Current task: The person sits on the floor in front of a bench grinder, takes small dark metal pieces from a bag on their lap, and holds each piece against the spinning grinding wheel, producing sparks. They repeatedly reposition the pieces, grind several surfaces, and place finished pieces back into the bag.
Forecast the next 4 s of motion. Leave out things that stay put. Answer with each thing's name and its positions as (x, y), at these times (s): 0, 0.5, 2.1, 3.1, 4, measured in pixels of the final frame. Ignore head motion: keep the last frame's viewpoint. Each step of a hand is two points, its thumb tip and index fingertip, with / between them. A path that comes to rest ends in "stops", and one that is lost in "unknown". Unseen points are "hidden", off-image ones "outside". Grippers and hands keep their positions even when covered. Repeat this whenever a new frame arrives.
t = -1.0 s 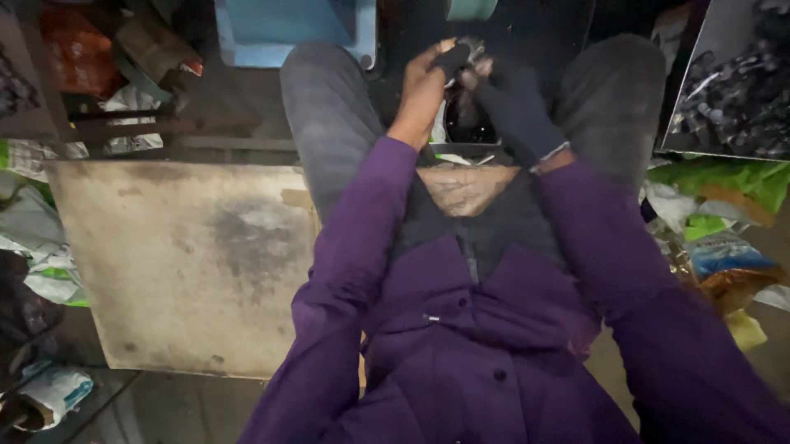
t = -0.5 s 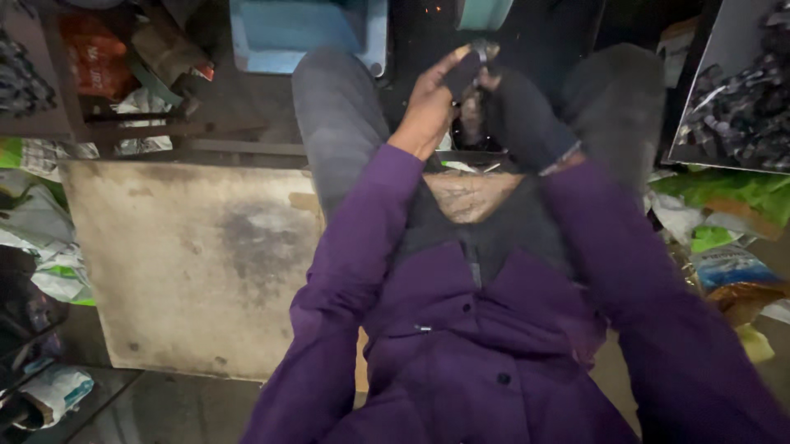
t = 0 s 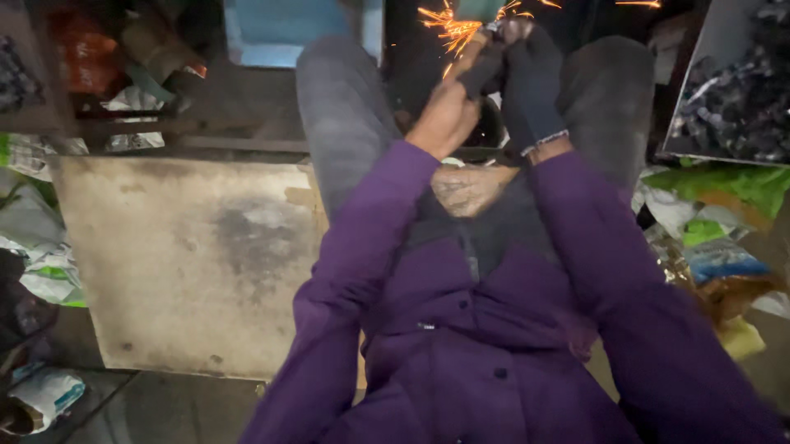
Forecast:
small dark metal piece: (496, 28) (465, 46) hidden hidden hidden
left hand: (476, 78)/(483, 42) (453, 74)/(466, 53) (469, 116)/(481, 84) (455, 85)/(466, 50) (450, 75)/(463, 54)
right hand: (508, 33)/(495, 35) (469, 74)/(466, 77) (697, 37)/(725, 20) (478, 64)/(471, 59) (476, 82)/(475, 66)

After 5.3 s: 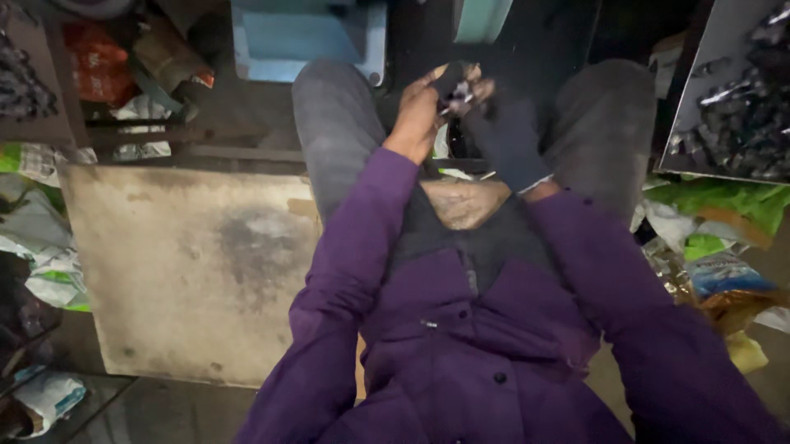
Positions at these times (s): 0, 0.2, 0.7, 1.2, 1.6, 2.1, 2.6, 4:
small dark metal piece: (462, 94) (466, 87) (510, 55) hidden hidden hidden hidden hidden
small dark metal piece: hidden hidden hidden hidden (463, 106) (478, 59) (474, 78) (492, 48)
left hand: (449, 79)/(464, 66) (443, 83)/(456, 64) (486, 97)/(501, 74) (497, 147)/(524, 113) (447, 98)/(456, 69) (454, 79)/(466, 72) (461, 73)/(478, 68) (472, 81)/(478, 55)
right hand: (458, 101)/(470, 96) (459, 102)/(471, 83) (538, 33)/(527, 41) (708, 27)/(719, 30) (475, 107)/(471, 108) (478, 63)/(468, 72) (477, 85)/(462, 99) (498, 57)/(487, 61)

